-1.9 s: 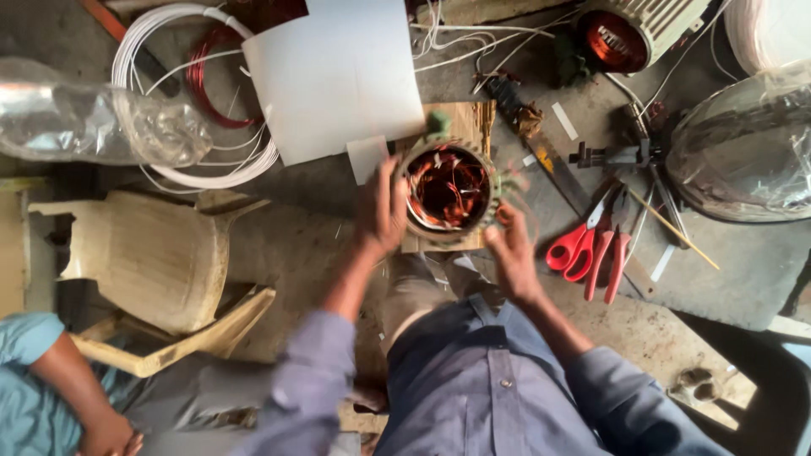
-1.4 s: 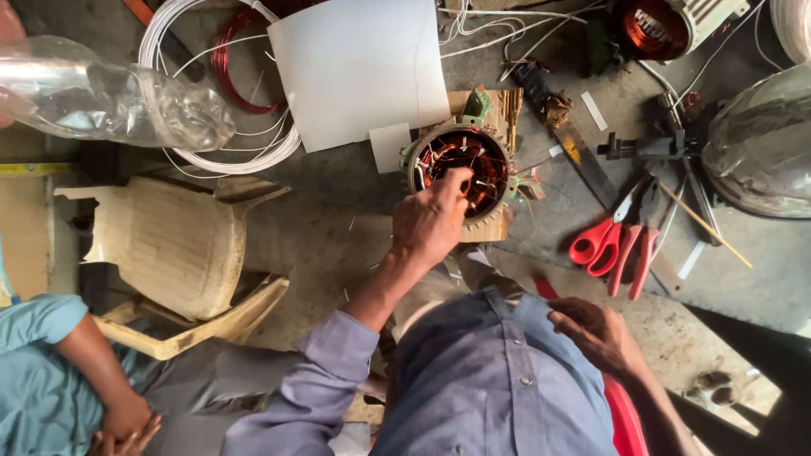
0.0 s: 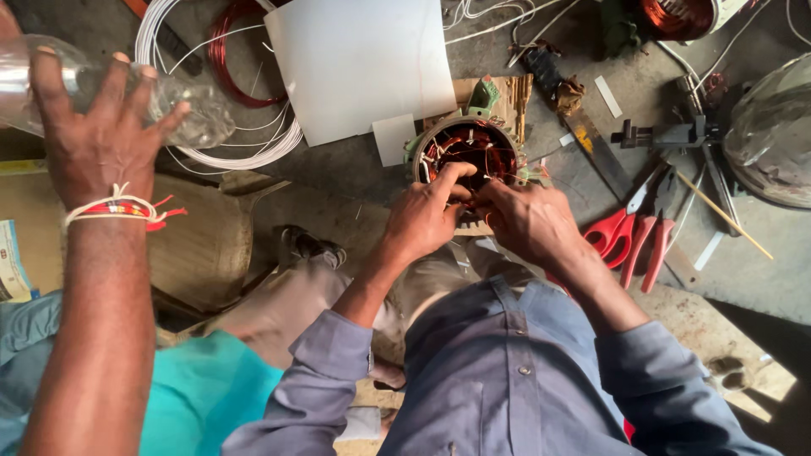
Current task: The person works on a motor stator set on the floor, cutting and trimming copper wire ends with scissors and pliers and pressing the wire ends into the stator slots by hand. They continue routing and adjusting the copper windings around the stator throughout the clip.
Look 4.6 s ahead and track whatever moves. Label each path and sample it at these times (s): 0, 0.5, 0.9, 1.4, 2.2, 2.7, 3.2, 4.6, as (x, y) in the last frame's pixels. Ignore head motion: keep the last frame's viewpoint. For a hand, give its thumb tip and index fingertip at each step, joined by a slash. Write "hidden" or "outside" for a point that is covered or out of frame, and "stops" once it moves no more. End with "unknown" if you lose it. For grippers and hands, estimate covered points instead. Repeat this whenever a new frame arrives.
thin copper lead wire: hidden (533, 254) (516, 248) (495, 240) (504, 239) (530, 247) (533, 250) (520, 245)
left hand: (454, 205)/(470, 169) (466, 218)/(466, 185) (476, 239)/(476, 230) (488, 248)/(485, 241) (505, 263)/(496, 248) (504, 274)/(489, 264) (472, 248)/(473, 221) (395, 162)/(368, 140)
right hand: (485, 211)/(483, 199) (499, 232)/(523, 205) (506, 248)/(497, 235) (512, 242)/(516, 220) (514, 229)/(527, 228) (532, 332)/(539, 324) (570, 269)/(575, 258) (564, 225)/(566, 242)

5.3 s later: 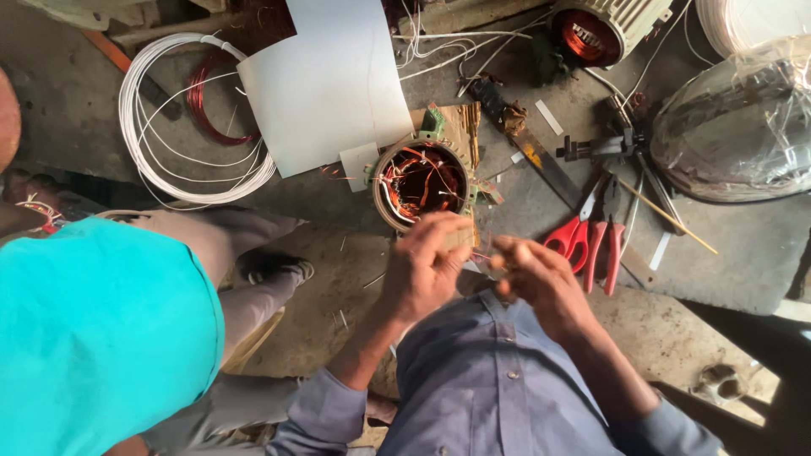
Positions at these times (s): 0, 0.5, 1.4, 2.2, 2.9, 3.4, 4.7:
thin copper lead wire: (483, 256) (478, 245) (495, 246) (507, 251) (516, 255) (499, 261) (499, 261)
left hand: (465, 244)/(464, 223) (478, 315)/(475, 290) (435, 213)/(433, 180) (393, 232)/(408, 192) (393, 141)/(364, 116) (418, 174)/(411, 156) (426, 162)/(444, 148)
right hand: (526, 252)/(502, 248) (499, 230)/(479, 232) (504, 226)/(500, 216) (467, 206)/(469, 198) (583, 216)/(576, 244) (480, 147)/(480, 135) (458, 161)/(462, 151)

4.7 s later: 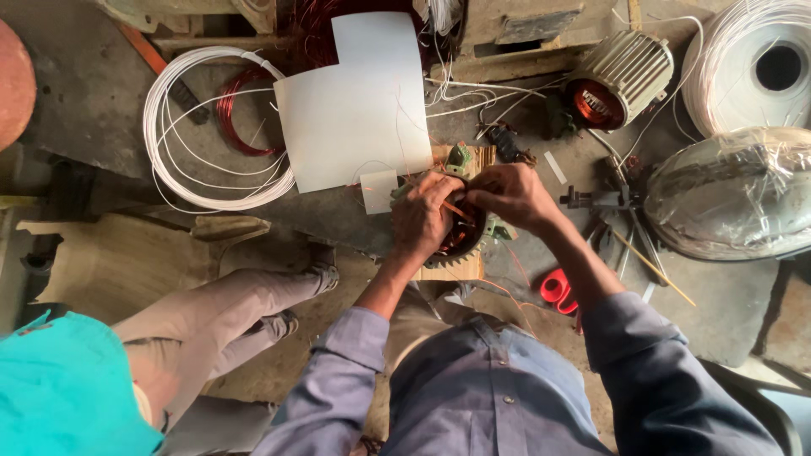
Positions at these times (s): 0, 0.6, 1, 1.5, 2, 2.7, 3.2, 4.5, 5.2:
left hand: (442, 196)/(461, 184) (449, 201)/(457, 180) (464, 192)/(461, 189) (467, 195)/(470, 188) (467, 190)/(464, 188) (470, 196)/(467, 194) (469, 192)/(465, 193) (441, 191)/(434, 181) (461, 180)/(458, 179)
right hand: (470, 198)/(473, 190) (467, 180)/(474, 173) (476, 206)/(482, 199) (482, 184)/(484, 180) (473, 204)/(476, 197) (504, 168)/(495, 174) (516, 193)/(507, 210) (446, 173)/(453, 167) (476, 166)/(478, 164)

